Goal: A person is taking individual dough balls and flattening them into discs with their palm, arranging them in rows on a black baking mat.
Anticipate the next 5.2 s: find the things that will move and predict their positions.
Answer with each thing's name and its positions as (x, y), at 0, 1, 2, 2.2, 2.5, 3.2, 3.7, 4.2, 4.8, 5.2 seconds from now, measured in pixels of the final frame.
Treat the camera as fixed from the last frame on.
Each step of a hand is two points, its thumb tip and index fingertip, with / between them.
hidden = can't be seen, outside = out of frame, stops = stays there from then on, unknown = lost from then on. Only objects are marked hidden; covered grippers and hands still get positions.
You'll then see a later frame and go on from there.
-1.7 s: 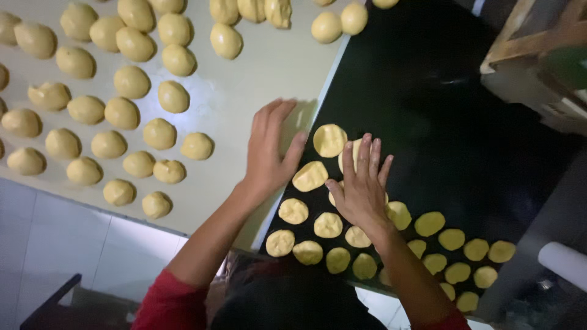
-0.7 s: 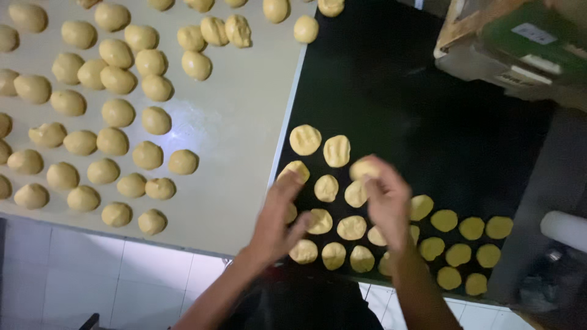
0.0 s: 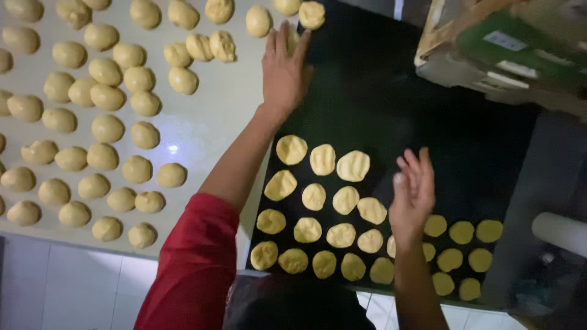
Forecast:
yellow dough ball: (292, 39) (379, 175) stops
yellow dough ball: (312, 15) hidden (325, 97) (322, 100) (365, 158) (407, 178) (412, 182) stops
yellow dough ball: (259, 21) (259, 21) (259, 21) (259, 21) (259, 21) (259, 21) (267, 23) (421, 210) (444, 194) (445, 198)
left hand: (308, 69)/(306, 29) (297, 175)/(289, 150) (332, 79)/(322, 64) (335, 94)/(325, 83) (387, 165)/(384, 159) (308, 151)/(300, 129) (276, 33)/(283, 16) (389, 229)/(393, 193) (324, 86)/(317, 56) (300, 11)/(310, 1)
right hand: (400, 175)/(424, 152) (352, 200)/(376, 167) (406, 204)/(408, 185) (402, 212)/(406, 192) (411, 220)/(407, 196) (387, 194)/(417, 167) (449, 206)/(458, 189) (447, 211)/(449, 194) (437, 208)/(470, 184) (443, 215)/(446, 198)

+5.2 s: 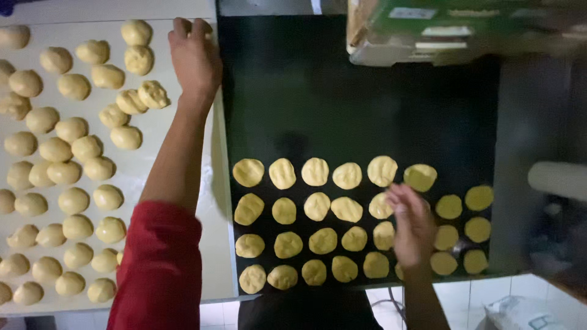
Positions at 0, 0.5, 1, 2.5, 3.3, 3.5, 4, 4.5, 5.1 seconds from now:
yellow dough ball: (204, 33) (378, 209) (453, 173) (449, 178) stops
yellow dough ball: (153, 94) (153, 94) (153, 94) (497, 171) (475, 172) stops
yellow dough ball: (126, 138) (126, 138) (126, 138) (126, 138) (119, 138) (136, 151) (254, 158) (243, 134) (246, 132)
yellow dough ball: (113, 116) (113, 116) (113, 116) (113, 116) (113, 116) (113, 116) (113, 116) (164, 165) (234, 233)
left hand: (203, 45)/(208, 33) (353, 249)/(357, 222) (264, 225)/(243, 197) (324, 254)/(302, 218) (74, 140)/(86, 143) (132, 171)/(107, 164) (185, 231)/(155, 211) (105, 143)/(73, 112) (219, 252)/(210, 238)
right hand: (399, 207)/(402, 187) (386, 218)/(380, 200) (421, 186)/(452, 165) (499, 179)/(514, 165) (368, 202)/(375, 182) (309, 214)/(306, 192) (224, 183)/(211, 166) (201, 187)/(193, 146) (217, 248)/(214, 220)

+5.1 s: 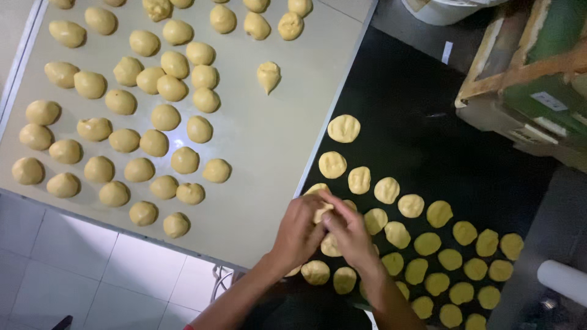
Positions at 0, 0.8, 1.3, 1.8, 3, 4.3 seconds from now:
yellow dough ball: (321, 211) (372, 141) stops
yellow dough ball: (268, 76) (333, 146) (377, 194) (414, 163) (399, 156) (407, 158)
yellow dough ball: (216, 171) (216, 171) (216, 171) (222, 169) (223, 169) (434, 181)
left hand: (329, 221)/(328, 205) (275, 90)/(283, 65) (368, 228)/(381, 189) (240, 187)/(224, 167) (240, 183)/(225, 163) (208, 189)/(194, 194)
right hand: (323, 217)/(322, 191) (348, 168)/(364, 133) (378, 198)/(380, 181) (434, 163)/(426, 152) (377, 179)/(404, 149) (420, 203)/(440, 171)

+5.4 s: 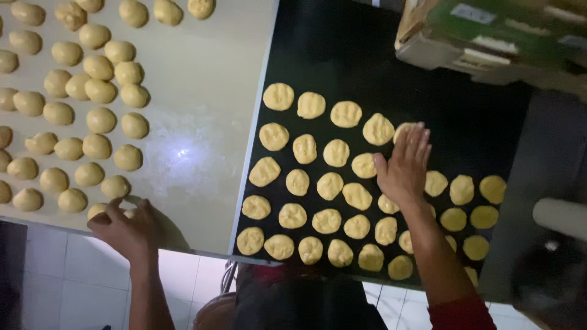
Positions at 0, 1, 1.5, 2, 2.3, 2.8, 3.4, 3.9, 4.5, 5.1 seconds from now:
yellow dough ball: (129, 215) (456, 156) (443, 154) stops
yellow dough ball: (97, 213) (97, 213) (102, 211) (300, 230) (442, 185) (478, 156) (473, 160) stops
yellow dough ball: (115, 187) (115, 187) (115, 187) (115, 187) (115, 187) (115, 187) (117, 187) (413, 177) (511, 161) (497, 162)
left hand: (143, 205)/(118, 197) (181, 212)/(153, 200) (114, 215)/(83, 204) (305, 246)/(302, 226) (276, 230)/(258, 203) (207, 208)/(192, 191) (123, 185)/(107, 183) (274, 223)/(251, 190) (247, 205)/(229, 182) (141, 171)/(101, 155)
right hand: (377, 155)/(408, 128) (458, 155)/(471, 140) (456, 154)/(479, 132) (310, 242)/(308, 208) (455, 190)/(451, 174) (445, 162)/(466, 144) (351, 194)/(351, 182) (417, 184)/(416, 173) (481, 156)/(510, 144) (353, 180)/(372, 153)

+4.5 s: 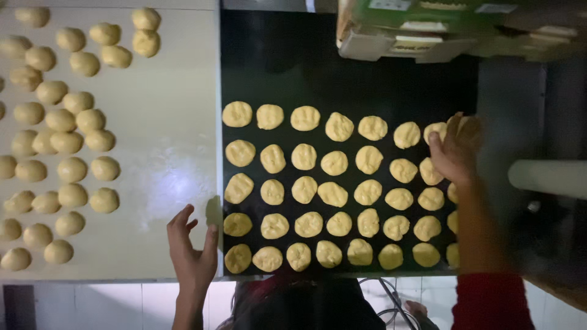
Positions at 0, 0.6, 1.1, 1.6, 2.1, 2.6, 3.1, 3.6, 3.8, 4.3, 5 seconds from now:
yellow dough ball: (104, 200) (95, 206) (195, 214) (229, 82) (238, 83) stops
yellow dough ball: (105, 168) (105, 168) (105, 168) (97, 170) (135, 174) (265, 73) (273, 83) stops
yellow dough ball: (100, 140) (100, 140) (100, 140) (100, 140) (100, 140) (98, 139) (108, 160) (266, 129) (316, 77) (310, 86) (310, 86)
yellow dough ball: (91, 120) (91, 120) (91, 120) (91, 120) (91, 120) (91, 120) (91, 120) (91, 120) (89, 121) (109, 136) (340, 84)
left hand: (211, 226)/(190, 207) (111, 212)/(66, 206) (163, 237)/(154, 216) (84, 189)/(58, 172) (105, 189)/(88, 167) (92, 164)/(58, 148) (81, 169)/(63, 159) (146, 170)/(128, 146) (90, 138)/(55, 118) (85, 134)/(85, 128) (143, 63)/(125, 37)
right hand: (434, 133)/(460, 115) (311, 181)/(321, 152) (172, 225)/(168, 199) (184, 107)/(190, 74) (148, 158)/(149, 138) (229, 75)/(230, 57) (251, 71)/(269, 54) (226, 137)/(225, 135) (286, 83)/(295, 63) (285, 93)/(302, 61) (315, 91)/(332, 67)

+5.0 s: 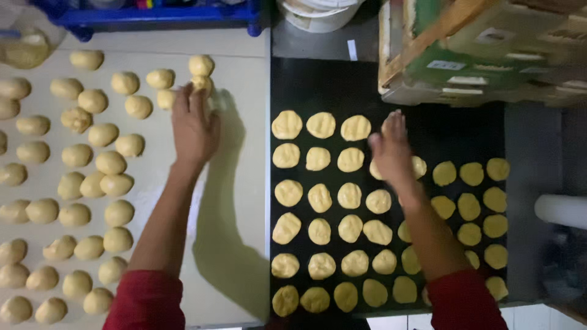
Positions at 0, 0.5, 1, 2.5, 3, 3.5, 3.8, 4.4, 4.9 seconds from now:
yellow dough ball: (201, 85) (262, 150) (333, 225) (420, 132) (425, 135) stops
yellow dough ball: (201, 65) (201, 65) (201, 65) (201, 65) (198, 64) (389, 194) (464, 134) (464, 140) (464, 140)
yellow dough ball: (167, 99) (167, 99) (167, 99) (167, 99) (167, 99) (167, 99) (167, 99) (169, 99) (396, 196)
left hand: (214, 112)/(202, 89) (209, 93)/(199, 84) (345, 249)/(331, 214) (265, 207)/(264, 198) (213, 70)/(213, 64) (351, 222)/(355, 190) (277, 211)/(270, 186) (183, 101)/(181, 98) (353, 247)/(339, 213)
right hand: (374, 137)/(389, 116) (425, 141)/(441, 125) (346, 229)/(340, 207) (399, 144)/(420, 122) (424, 189)/(418, 179) (391, 198)/(387, 180) (450, 135)/(473, 121) (443, 179)/(441, 182) (418, 195)/(405, 187)

